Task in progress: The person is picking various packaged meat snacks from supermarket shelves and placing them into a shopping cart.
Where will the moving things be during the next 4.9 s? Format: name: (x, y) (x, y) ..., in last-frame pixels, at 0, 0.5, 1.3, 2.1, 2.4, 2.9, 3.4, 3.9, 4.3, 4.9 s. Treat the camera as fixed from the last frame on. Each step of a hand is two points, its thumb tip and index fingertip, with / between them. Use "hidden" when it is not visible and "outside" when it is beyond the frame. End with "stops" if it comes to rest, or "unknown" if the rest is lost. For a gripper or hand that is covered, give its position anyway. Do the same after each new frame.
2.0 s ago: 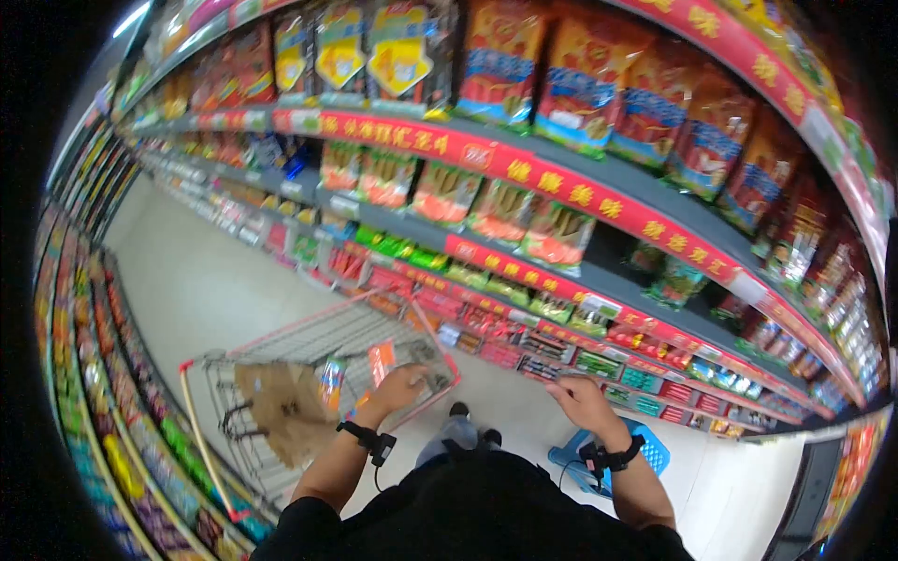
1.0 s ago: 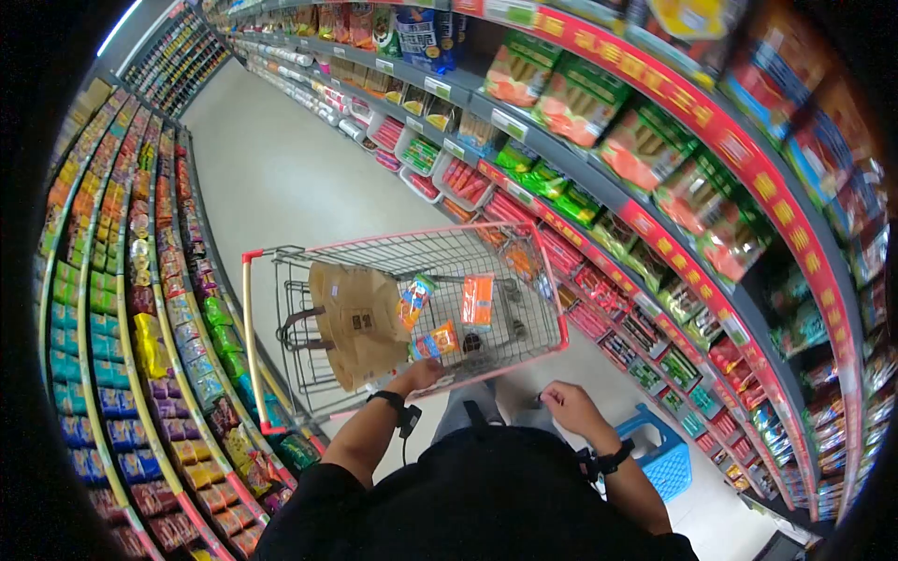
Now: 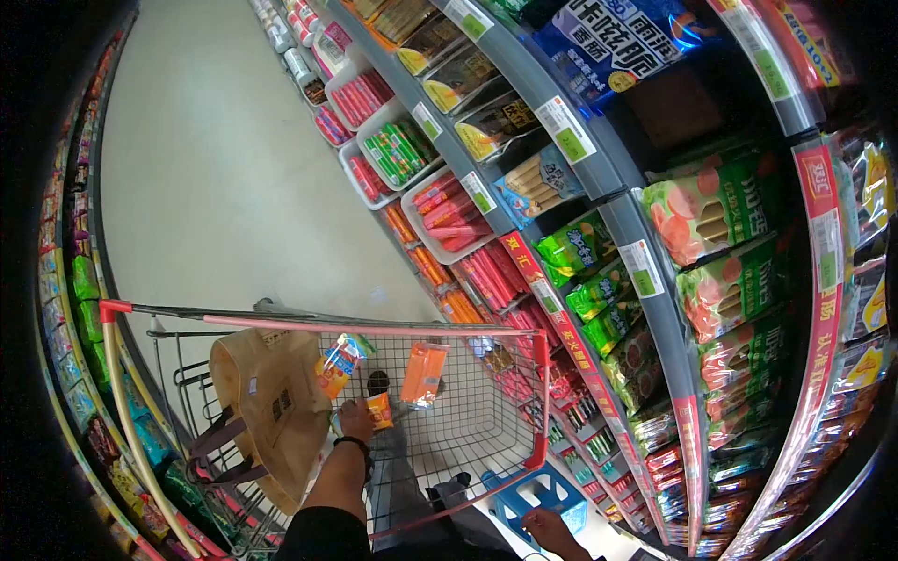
orange and blue sausage pack with lion print: (376, 411) (421, 433) outside outside outside outside outside outside (730, 553) (848, 458)
left hand: (371, 415)/(360, 402) (425, 461)/(409, 443) outside outside outside outside outside outside (780, 540)/(772, 544) unknown
right hand: (522, 521)/(522, 522) (552, 539)/(548, 538) outside outside outside outside outside/(666, 560) (690, 558)/(674, 556) outside/(743, 547) unknown

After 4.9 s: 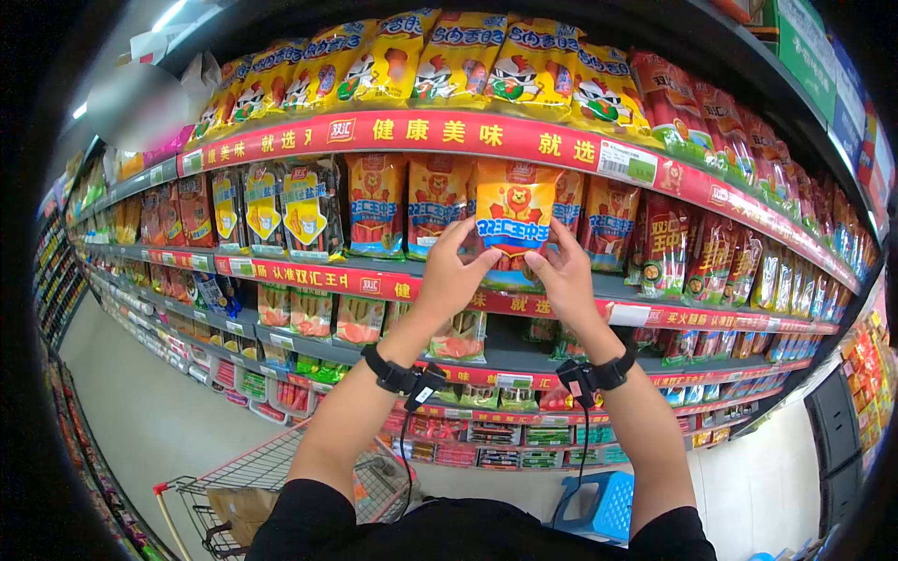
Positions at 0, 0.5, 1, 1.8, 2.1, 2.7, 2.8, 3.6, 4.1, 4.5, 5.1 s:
orange and blue sausage pack with lion print: (348, 492) (348, 492) (348, 492) (348, 492) (348, 492) (348, 492) (348, 492) (348, 492) (349, 497) (353, 502) (305, 502)
left hand: (499, 249)/(486, 216) (485, 237)/(480, 196) (485, 275)/(480, 230) (374, 544)/(368, 525) outside outside outside outside (294, 560)/outside (295, 560)/outside outside
right hand: (527, 249)/(537, 216) (517, 241)/(532, 211) (535, 290)/(543, 253) (575, 338)/(579, 302) (568, 359)/(565, 324) outside outside (328, 500)/(330, 498) (347, 477)/(344, 467) (351, 480)/(354, 480) (303, 494)/(310, 496)

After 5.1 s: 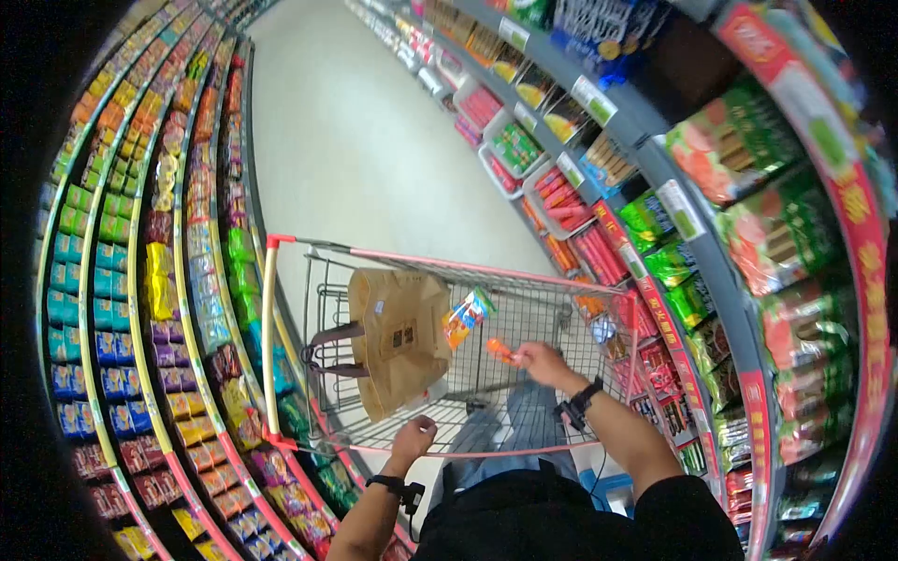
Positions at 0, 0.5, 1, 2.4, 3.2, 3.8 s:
orange and blue sausage pack with lion print: (504, 352) (432, 503) outside outside (771, 547) (755, 558)
left hand: (434, 427)/(431, 425) (400, 514)/(416, 473) outside outside (794, 523)/(804, 513) outside
right hand: (516, 357)/(521, 360) outside outside outside outside outside/(761, 543)

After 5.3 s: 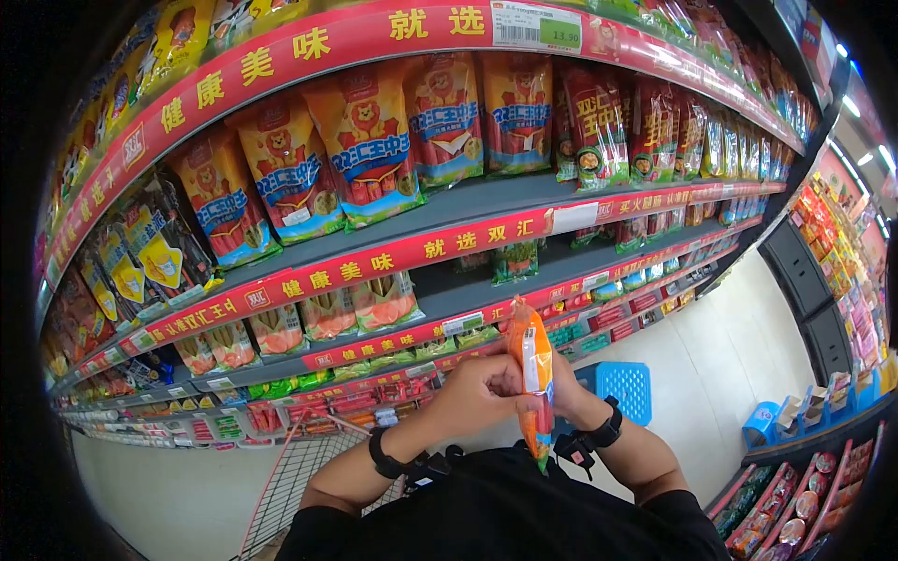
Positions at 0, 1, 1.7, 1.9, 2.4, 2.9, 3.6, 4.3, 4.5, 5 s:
orange and blue sausage pack with lion print: (532, 381) (490, 142) (467, 134) (468, 135) (457, 145) stops
left hand: (536, 410)/(518, 399) (478, 186)/(454, 144) (452, 167)/(447, 108) (461, 169)/(457, 111) (455, 193)/(450, 139) (473, 367)/(479, 341) (485, 444)/(485, 417) (532, 528)/(533, 508) (500, 542)/(496, 524) (371, 559)/(362, 553)
right hand: (533, 329)/(494, 345) (518, 159)/(515, 120) (494, 151)/(497, 131) (498, 144)/(499, 127) (511, 222)/(505, 216) (728, 465)/(584, 488) unknown

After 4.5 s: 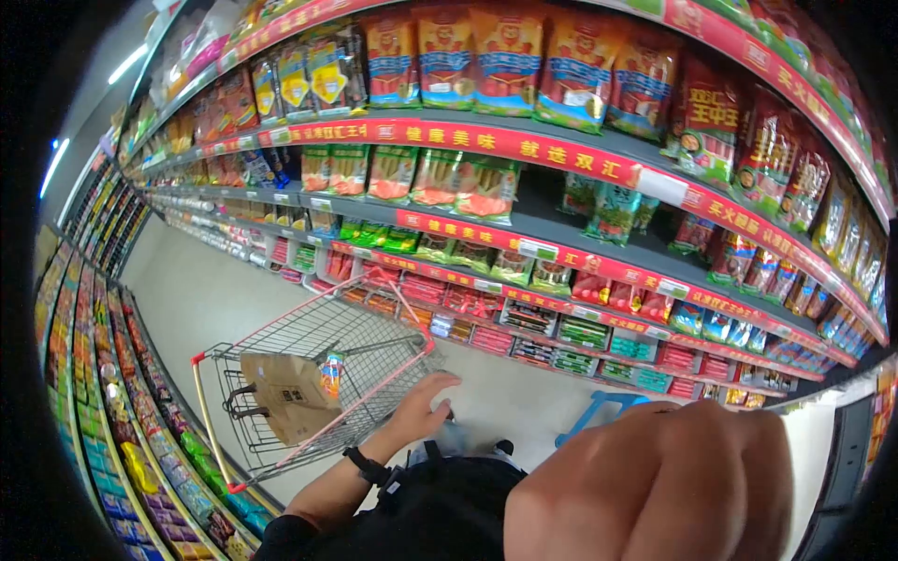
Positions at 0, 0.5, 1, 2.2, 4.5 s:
orange and blue sausage pack with lion print: (331, 376) (331, 376) (326, 368) (323, 360) hidden
left hand: (444, 402)/(455, 380) (340, 386)/(338, 379) (332, 386)/(333, 390) (324, 370)/(328, 372) unknown

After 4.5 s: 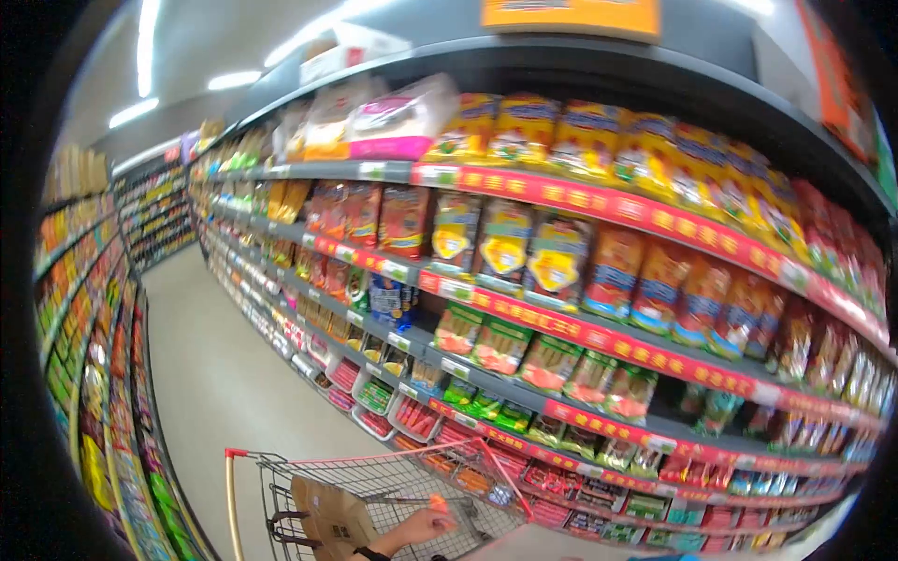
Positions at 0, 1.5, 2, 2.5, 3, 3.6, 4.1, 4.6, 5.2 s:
orange and blue sausage pack with lion print: hidden (660, 502) (670, 478) (667, 466) (686, 454) (770, 308) (760, 302) (760, 310) (760, 310)

